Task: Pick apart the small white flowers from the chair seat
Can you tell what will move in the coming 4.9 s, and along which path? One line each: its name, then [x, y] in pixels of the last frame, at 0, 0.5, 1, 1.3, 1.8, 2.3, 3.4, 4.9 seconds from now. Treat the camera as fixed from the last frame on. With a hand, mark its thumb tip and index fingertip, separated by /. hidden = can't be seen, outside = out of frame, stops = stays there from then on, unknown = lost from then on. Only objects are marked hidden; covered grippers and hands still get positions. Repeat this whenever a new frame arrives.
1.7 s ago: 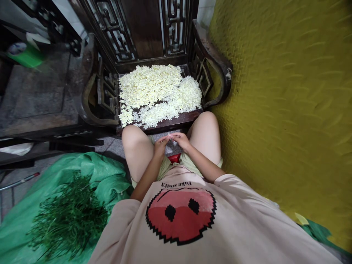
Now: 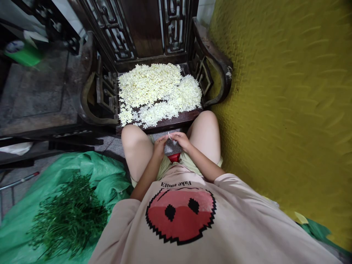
left hand: [169, 136]/[169, 137] [168, 136]/[169, 137] [168, 136]/[168, 137] [167, 137]/[167, 138] [167, 137]/[168, 137] [161, 135]/[161, 135] [164, 137]/[165, 138] [169, 138]/[169, 138]
right hand: [170, 136]/[169, 136] [170, 135]/[169, 136] [170, 136]/[169, 136] [169, 136]/[169, 135] [167, 137]/[168, 138] [176, 130]/[175, 131] [172, 134]/[173, 132] [170, 136]/[169, 136]

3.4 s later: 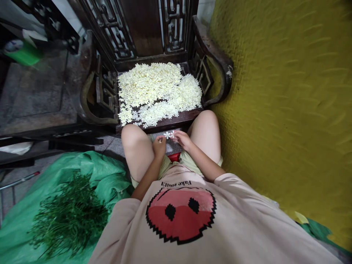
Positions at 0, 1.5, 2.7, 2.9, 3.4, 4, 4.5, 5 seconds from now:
right hand: [172, 133]/[173, 132] [170, 135]/[169, 135] [169, 136]/[169, 137] [170, 135]/[171, 135] [170, 135]/[169, 134] [169, 136]/[171, 136] [173, 104]/[174, 104] [166, 142]/[166, 145]

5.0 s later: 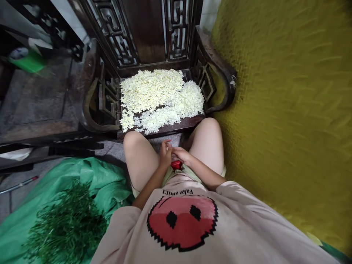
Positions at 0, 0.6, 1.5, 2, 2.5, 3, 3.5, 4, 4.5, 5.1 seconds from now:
small white flower stack: hidden [170, 142] [172, 142] [176, 138] [177, 138] [179, 133] [173, 142] stops
left hand: [170, 144]/[170, 142] [169, 143]/[169, 141] [171, 143]/[170, 142] [177, 147]/[176, 145] [174, 146]/[173, 148] [172, 147]/[173, 146] [170, 142]/[171, 144] stops
right hand: [168, 150]/[169, 153] [172, 140]/[173, 139] [173, 139]/[173, 139] [177, 137]/[174, 132] [178, 136]/[174, 131] [180, 133]/[179, 128] [173, 140]/[171, 138] stops

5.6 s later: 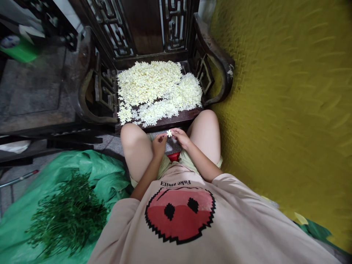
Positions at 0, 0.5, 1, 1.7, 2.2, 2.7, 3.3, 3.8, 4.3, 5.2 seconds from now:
small white flower: hidden hidden hidden hidden [162, 133] [146, 121] hidden hidden hidden hidden
left hand: [166, 135]/[167, 135] [165, 136]/[166, 138] [165, 135]/[166, 138] [165, 137]/[165, 139] [159, 136]/[161, 137] [149, 119]/[147, 118] [168, 135]/[169, 133] [167, 135]/[167, 134] [168, 135]/[168, 136] [165, 136]/[166, 136]
right hand: [170, 131]/[170, 131] [166, 136]/[167, 136] [166, 136]/[165, 132] [168, 137]/[169, 140] [173, 133]/[172, 134] [172, 134]/[172, 137] [168, 133]/[168, 135] stops

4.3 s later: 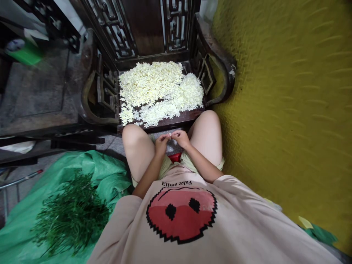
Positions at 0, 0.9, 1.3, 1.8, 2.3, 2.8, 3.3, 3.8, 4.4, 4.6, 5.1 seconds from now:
small white flower stack: [170, 136] [169, 136] [167, 135] [174, 129] [172, 135] [170, 135] [169, 135] [170, 135] [174, 131] stops
small white flower: hidden hidden hidden [163, 130] [169, 134] hidden hidden hidden hidden hidden hidden
left hand: [169, 136]/[169, 136] [167, 136]/[167, 137] [164, 136]/[165, 137] [159, 131]/[159, 132] [167, 134]/[166, 134] [169, 134]/[168, 135] [169, 133]/[169, 134] [168, 134]/[168, 135] [149, 115]/[148, 115] [149, 116]/[146, 114] [153, 120]/[149, 114]
right hand: [171, 135]/[171, 137] [169, 135]/[169, 138] [169, 135]/[167, 137] [176, 129]/[176, 130] [173, 135]/[173, 134] [169, 133]/[170, 135] [170, 133]/[169, 135] [172, 132]/[173, 136] [174, 130]/[175, 133] stops

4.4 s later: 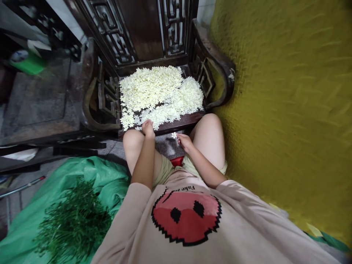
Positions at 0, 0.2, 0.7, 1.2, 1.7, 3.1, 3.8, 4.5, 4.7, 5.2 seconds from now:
left hand: [149, 119]/[149, 120] [149, 120]/[146, 119] [154, 125]/[149, 119] [170, 136]/[170, 135] [170, 137]/[171, 134] [172, 135]/[170, 134] [171, 135]/[172, 136] [169, 137]/[171, 138] [168, 137]/[170, 138] [149, 124]/[150, 124]

